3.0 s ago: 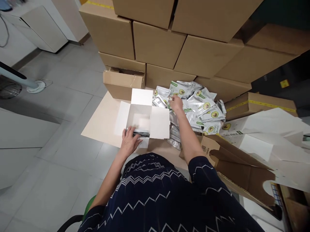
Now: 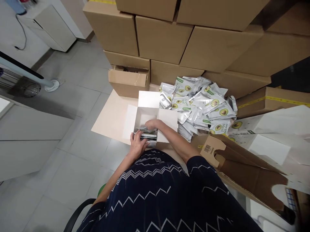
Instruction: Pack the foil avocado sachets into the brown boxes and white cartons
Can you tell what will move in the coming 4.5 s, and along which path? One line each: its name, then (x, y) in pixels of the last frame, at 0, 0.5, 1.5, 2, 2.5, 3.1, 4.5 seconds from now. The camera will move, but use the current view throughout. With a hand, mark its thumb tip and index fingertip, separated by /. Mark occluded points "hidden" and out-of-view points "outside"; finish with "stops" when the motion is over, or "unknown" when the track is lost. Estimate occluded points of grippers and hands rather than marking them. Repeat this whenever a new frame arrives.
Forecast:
foil avocado sachet: (165, 101) (165, 101) (171, 96) (161, 108) (145, 126) (148, 129) hidden
foil avocado sachet: hidden hidden hidden hidden (180, 103) (180, 103) (175, 86)
right hand: (149, 131)/(148, 131) (148, 128)/(146, 128) (170, 96)/(171, 95) (162, 100)/(162, 100) (146, 125)/(143, 123) (143, 128)/(142, 126) (185, 86)/(185, 85)

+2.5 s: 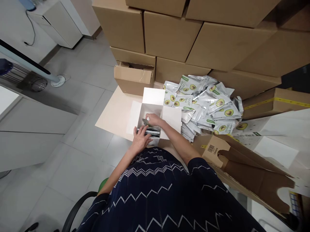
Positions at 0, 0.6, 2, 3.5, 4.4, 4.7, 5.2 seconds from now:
foil avocado sachet: (184, 102) (184, 102) (181, 82) (155, 118) (154, 120) hidden hidden
foil avocado sachet: (170, 94) (170, 94) (170, 94) (170, 94) (170, 94) (174, 85) (170, 90)
left hand: (151, 139)/(150, 137) (151, 139)/(149, 136) (152, 139)/(149, 137) (151, 124)/(150, 116) (151, 125)/(152, 121) stops
right hand: (148, 121)/(146, 120) (146, 125)/(145, 122) (191, 83)/(191, 82) (153, 110)/(151, 110) unknown

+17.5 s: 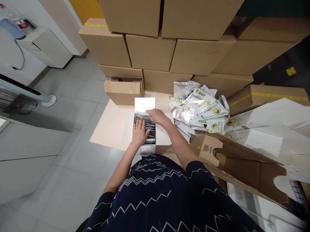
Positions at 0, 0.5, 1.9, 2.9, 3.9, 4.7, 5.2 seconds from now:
foil avocado sachet: hidden hidden (172, 112) (166, 109) (141, 116) (141, 117) hidden
left hand: (149, 129)/(145, 120) (149, 129)/(144, 120) (150, 128)/(145, 119) (149, 128)/(145, 119) (149, 128)/(145, 120) (149, 128)/(145, 120) (130, 151)/(124, 150)
right hand: (150, 116)/(146, 116) (146, 118)/(146, 119) (187, 117)/(193, 114) (171, 114)/(171, 113) (144, 116)/(143, 116) (145, 117)/(145, 117) (154, 113)/(156, 109)

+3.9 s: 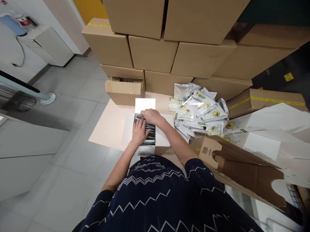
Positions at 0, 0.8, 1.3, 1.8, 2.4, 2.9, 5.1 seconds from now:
white carton: (144, 130) (145, 130) (144, 131) (139, 127) (140, 128) (141, 130) (122, 110)
left hand: (149, 129)/(145, 121) (149, 129)/(145, 121) (130, 151)/(124, 151) (117, 137)/(114, 137) (134, 138)/(131, 133) (132, 133)/(114, 125) (125, 117)/(122, 112)
right hand: (145, 117)/(143, 116) (146, 118)/(145, 118) (154, 114)/(157, 111) (158, 119)/(158, 117) (152, 124)/(151, 124) (144, 120)/(142, 105) unknown

